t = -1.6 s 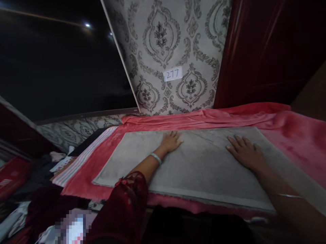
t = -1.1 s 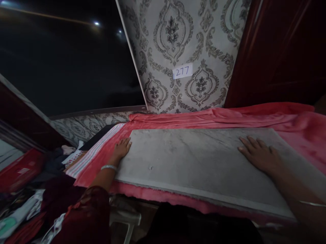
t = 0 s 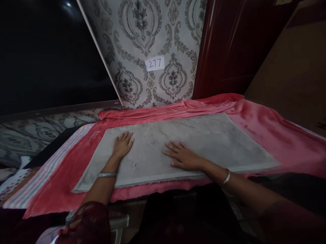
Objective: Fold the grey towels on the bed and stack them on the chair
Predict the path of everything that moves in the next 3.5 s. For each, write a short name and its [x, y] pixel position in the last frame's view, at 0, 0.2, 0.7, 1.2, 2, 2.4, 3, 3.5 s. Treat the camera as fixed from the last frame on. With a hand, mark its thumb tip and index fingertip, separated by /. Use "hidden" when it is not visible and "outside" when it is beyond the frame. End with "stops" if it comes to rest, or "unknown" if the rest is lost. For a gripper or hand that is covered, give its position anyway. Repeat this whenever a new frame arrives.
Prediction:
left hand: [132, 140]/[132, 134] [132, 140]/[132, 133] [108, 155]/[105, 147] [114, 158]/[114, 152] [156, 176]/[161, 176] [156, 178]/[160, 178] [162, 152]/[163, 143] [168, 146]/[167, 135]
right hand: [170, 166]/[163, 153] [174, 189]/[162, 174] [212, 146]/[208, 137] [207, 155]/[201, 145] [214, 173]/[205, 171] [209, 165]/[205, 164] [183, 163]/[176, 150] [179, 133]/[177, 126]

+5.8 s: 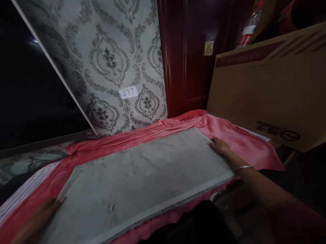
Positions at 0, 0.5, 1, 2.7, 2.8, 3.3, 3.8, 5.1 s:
grey towel: [145, 178] [149, 182] [179, 170] [177, 171] [177, 169] [176, 170] [178, 169] [137, 184]
right hand: [209, 143]/[210, 142] [208, 142]/[206, 136] [170, 154]/[163, 158] [174, 164]/[170, 154] [174, 162]/[171, 152] [150, 149]/[146, 145] [150, 150]/[148, 146] [126, 174]/[125, 164]

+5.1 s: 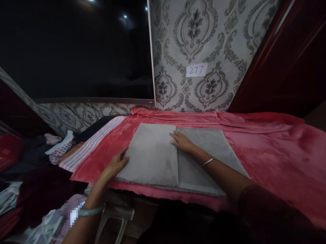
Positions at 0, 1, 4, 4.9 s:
grey towel: [178, 155] [177, 154] [160, 152] [159, 153]
left hand: [130, 156]/[129, 148] [176, 176]/[180, 163] unknown
right hand: [171, 143]/[170, 134] [187, 156]/[182, 147] [168, 162]/[162, 156] [185, 160]/[181, 150]

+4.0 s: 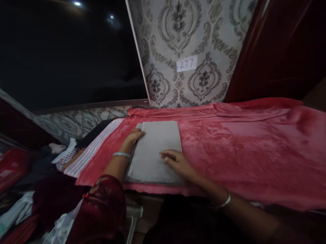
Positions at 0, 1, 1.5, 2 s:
grey towel: [157, 150] [157, 152] [155, 151] [182, 160]
right hand: [165, 159]/[158, 154] [182, 156]/[178, 146] [174, 161]/[171, 151] [207, 147]/[199, 141]

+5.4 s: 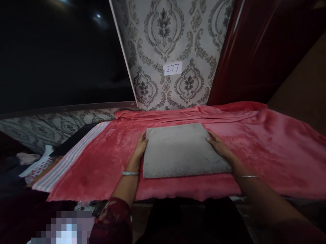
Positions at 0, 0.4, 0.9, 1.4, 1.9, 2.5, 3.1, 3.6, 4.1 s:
right hand: [206, 138]/[204, 131] [198, 125]/[194, 117] [190, 132]/[187, 128] [190, 133]/[186, 128] [195, 136]/[192, 129] [196, 143]/[192, 135] [199, 143]/[194, 134] [211, 152]/[202, 145] [212, 152]/[203, 145]

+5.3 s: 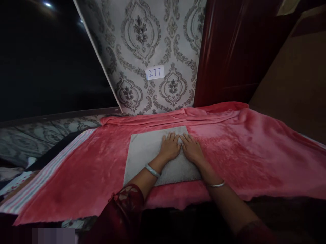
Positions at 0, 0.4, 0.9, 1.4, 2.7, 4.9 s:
grey towel: [161, 156] [161, 156] [161, 156] [161, 156] [159, 159] [156, 221]
left hand: [180, 144]/[178, 135] [158, 140]/[153, 134] [140, 139]/[135, 135] [175, 144]/[174, 135] [132, 160]/[132, 155] outside
right hand: [183, 144]/[179, 136] [183, 144]/[179, 137] [183, 144]/[179, 137] [183, 144]/[179, 136] [187, 142]/[189, 135] [158, 148]/[157, 145]

